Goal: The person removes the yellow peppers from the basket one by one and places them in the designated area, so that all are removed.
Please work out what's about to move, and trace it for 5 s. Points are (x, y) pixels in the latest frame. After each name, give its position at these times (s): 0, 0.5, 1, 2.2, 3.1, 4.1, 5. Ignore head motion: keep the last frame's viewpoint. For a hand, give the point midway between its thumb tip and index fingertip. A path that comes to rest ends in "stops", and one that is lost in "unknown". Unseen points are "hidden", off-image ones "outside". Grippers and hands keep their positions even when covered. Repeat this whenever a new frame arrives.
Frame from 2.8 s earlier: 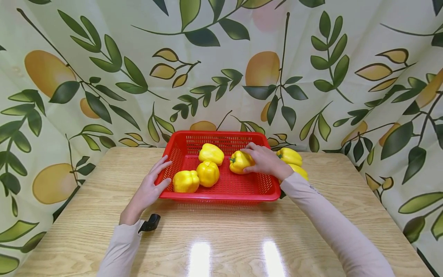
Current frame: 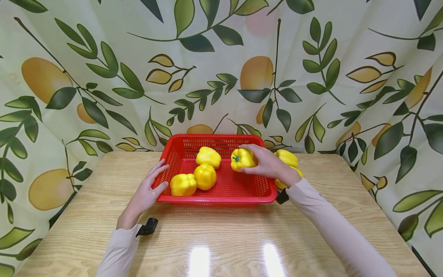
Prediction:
yellow bell pepper: (243, 160) (249, 159) (255, 159) (273, 167) (287, 176) (293, 187) (294, 194)
right hand: (242, 159) (248, 157) (253, 158) (275, 165) (289, 174) (295, 186) (294, 194)

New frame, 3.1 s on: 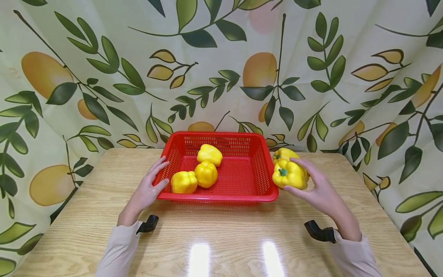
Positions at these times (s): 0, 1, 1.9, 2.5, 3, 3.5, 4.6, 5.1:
yellow bell pepper: (289, 175) (296, 186) (296, 193) stops
right hand: (291, 174) (297, 185) (296, 194) (296, 194) (297, 192) (298, 188) (282, 190) (273, 189)

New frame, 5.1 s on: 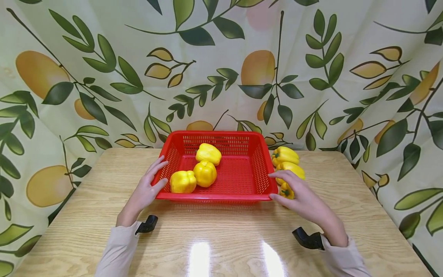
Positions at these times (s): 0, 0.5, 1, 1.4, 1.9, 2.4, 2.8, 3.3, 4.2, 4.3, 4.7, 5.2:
right hand: (273, 188) (256, 187) (243, 186) (236, 186) (224, 186) (213, 186) (204, 185) (197, 184) (184, 185) (184, 184) (185, 186) (188, 187)

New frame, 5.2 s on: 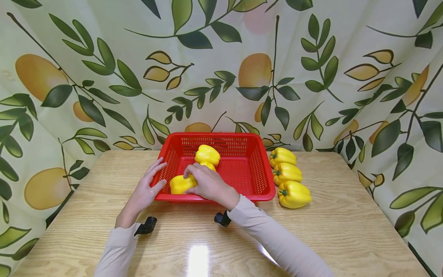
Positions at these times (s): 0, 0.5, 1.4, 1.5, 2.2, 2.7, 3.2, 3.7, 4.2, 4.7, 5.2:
yellow bell pepper: (183, 185) (183, 185) (184, 186) (185, 185) (188, 185) (188, 184) (188, 183) (187, 182) (187, 181) (188, 181) (194, 182)

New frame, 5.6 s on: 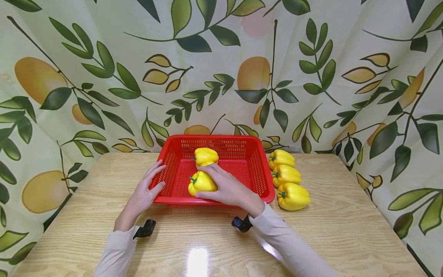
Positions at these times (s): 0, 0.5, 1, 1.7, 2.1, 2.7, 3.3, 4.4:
yellow bell pepper: (202, 184) (214, 183) (223, 180) (236, 174) (246, 168) (258, 159) (269, 155) (291, 153)
right hand: (198, 184) (210, 183) (218, 179) (233, 173) (242, 168) (256, 158) (267, 154) (291, 151)

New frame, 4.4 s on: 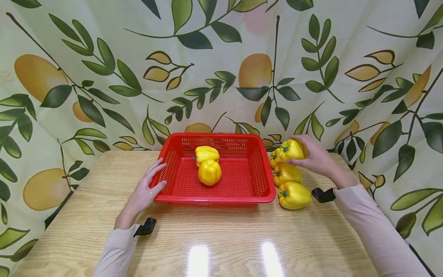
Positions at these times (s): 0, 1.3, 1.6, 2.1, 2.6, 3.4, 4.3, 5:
yellow bell pepper: (293, 152) (306, 155) (307, 155) (309, 158) stops
right hand: (293, 150) (308, 154) (310, 155) (312, 158) (311, 160) (312, 158) (312, 157) (304, 152)

